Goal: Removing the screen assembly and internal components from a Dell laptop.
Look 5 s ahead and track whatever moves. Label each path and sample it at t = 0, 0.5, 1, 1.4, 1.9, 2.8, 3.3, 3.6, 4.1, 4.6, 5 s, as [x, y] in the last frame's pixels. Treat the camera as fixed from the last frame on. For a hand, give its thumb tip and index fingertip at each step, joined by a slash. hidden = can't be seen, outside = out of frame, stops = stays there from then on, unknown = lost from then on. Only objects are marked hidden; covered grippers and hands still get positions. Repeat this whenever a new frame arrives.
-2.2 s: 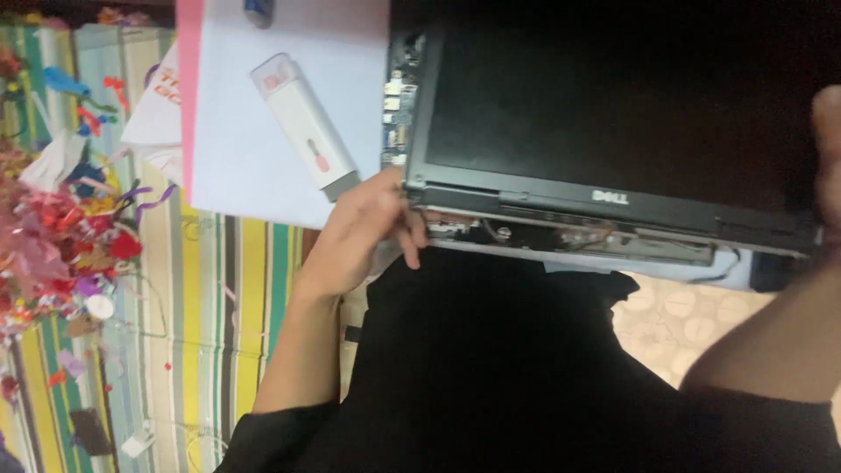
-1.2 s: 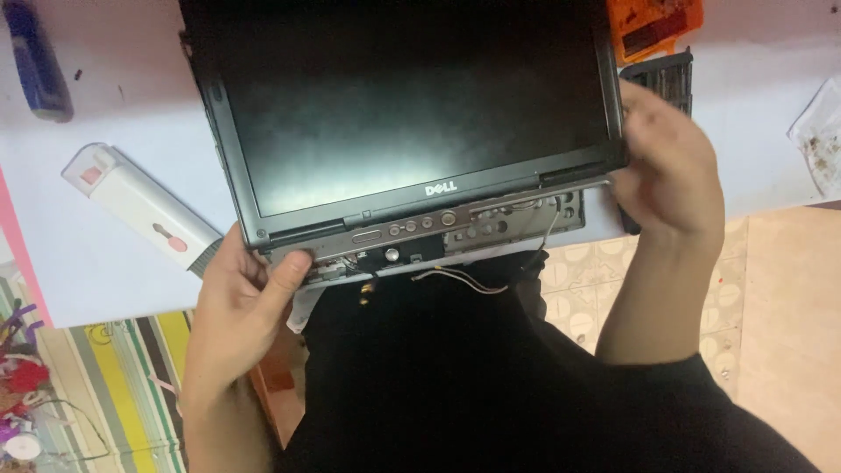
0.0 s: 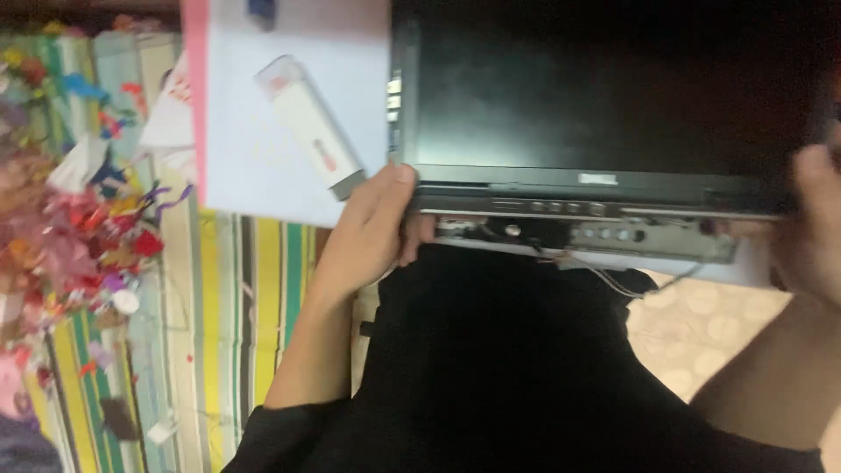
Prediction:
Dell laptop screen assembly: [615, 72] [570, 70] [612, 70] [613, 58] [605, 61] outside outside outside outside outside outside
silver hinge cover strip with buttons: [594, 209] [579, 214] [607, 222] [573, 228] [562, 238] [633, 42] [641, 76] [643, 55] [624, 59] [567, 123] [556, 139]
left hand: [405, 166]/[426, 232] [390, 211]/[409, 219] [400, 218]/[386, 239] [389, 210]/[383, 240] [389, 199]/[379, 249] [382, 1]/[331, 54] [416, 13]/[382, 93] outside outside/[353, 23] outside/[304, 11] outside/[307, 54]

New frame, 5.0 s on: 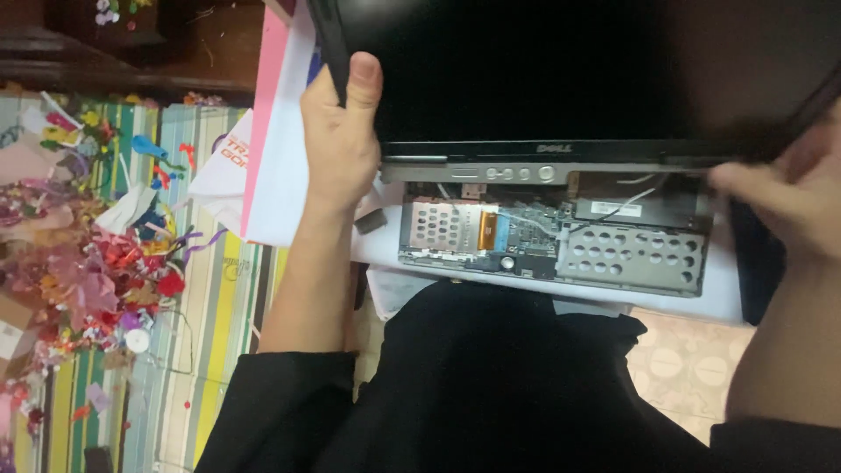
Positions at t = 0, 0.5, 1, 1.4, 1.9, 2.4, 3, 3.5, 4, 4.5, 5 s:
Dell laptop screen assembly: [572, 59] [573, 84] [556, 57] [542, 60] [532, 64] [519, 58] [513, 81] [556, 107] [573, 113] [554, 95] [578, 108]
silver hinge cover strip with buttons: [543, 173] [593, 187] [610, 223] [612, 231] [678, 285] [744, 308] [630, 236] [666, 276] [627, 268] [616, 272] [601, 271]
left hand: [364, 59]/[366, 104] [389, 101]/[399, 79] [398, 123]/[402, 112] [407, 138]/[417, 128] [396, 138]/[402, 126] [388, 136]/[398, 122] [397, 146]/[405, 138] [397, 151]/[414, 157] [384, 177]/[385, 204] [373, 176]/[379, 183] [399, 173]/[405, 176]
right hand: [712, 167]/[770, 99] [769, 144]/[734, 169] [807, 189]/[779, 182] [777, 193]/[766, 175] [830, 223]/[832, 229] outside [766, 179]/[768, 210] [799, 167]/[790, 183] [761, 208]/[753, 209] [737, 202]/[734, 193] [728, 198]/[734, 194]

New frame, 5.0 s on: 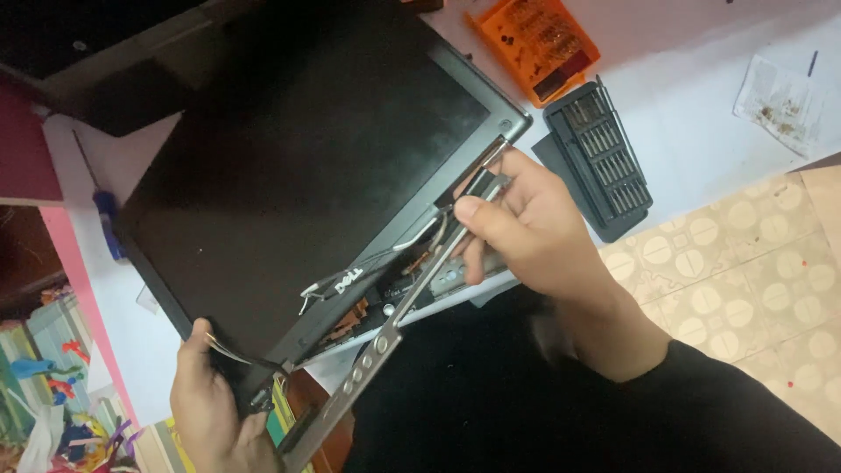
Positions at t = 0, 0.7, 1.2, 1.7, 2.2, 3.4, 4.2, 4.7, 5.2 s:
Dell laptop screen assembly: [309, 184] [271, 180] [278, 180] [279, 172] [280, 175] [277, 177] [261, 185] [273, 183] [327, 175]
silver hinge cover strip with buttons: [398, 322] [386, 297] [390, 286] [390, 286] [392, 284] [396, 263] [377, 280] [373, 273] [402, 273]
left hand: [201, 319]/[214, 314] [169, 334]/[161, 294] [150, 333]/[145, 316] [144, 339]/[105, 306] [130, 350]/[90, 322] [150, 353]/[170, 368] [132, 329]/[124, 311] [129, 325]/[76, 297] [130, 320]/[98, 287]
right hand: [458, 202]/[466, 192] [470, 193]/[464, 139] [493, 171]/[481, 169] [480, 186]/[472, 242] [468, 233]/[462, 212] [440, 217]/[439, 171] [414, 220]/[400, 238] [438, 205]/[475, 267] [464, 171]/[417, 214]

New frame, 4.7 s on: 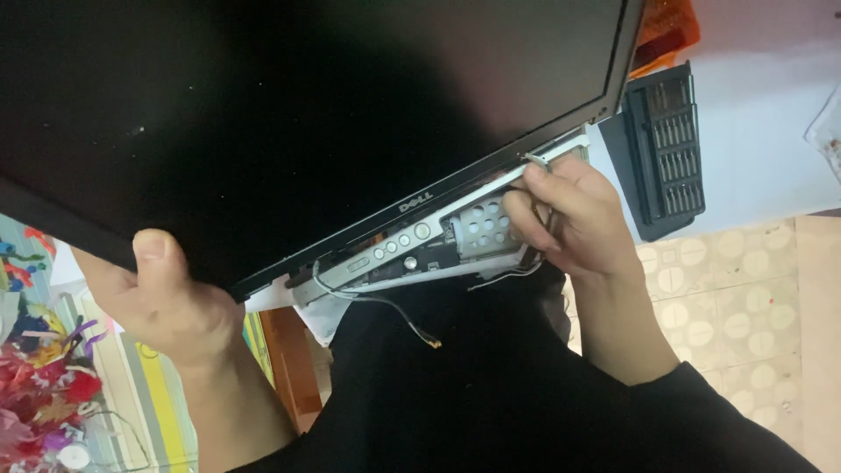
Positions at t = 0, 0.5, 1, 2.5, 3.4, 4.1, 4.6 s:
Dell laptop screen assembly: [322, 99] [383, 104] [413, 108] [435, 126] [426, 143] [450, 162] [429, 177]
silver hinge cover strip with buttons: [434, 226] [457, 233] [483, 236] [496, 248] [470, 284] [464, 303] [462, 306]
left hand: [150, 225]/[92, 177] [155, 219]/[117, 170] [208, 226]/[206, 189] [266, 222]/[272, 253] [332, 356]/[361, 353] [308, 352]/[304, 347] [302, 320]/[317, 328]
right hand: [529, 166]/[551, 243] [564, 134]/[496, 171] [584, 140]/[544, 203] [577, 172]/[534, 202] [562, 199]/[540, 231] [572, 252]/[578, 269] [573, 257]/[569, 293]

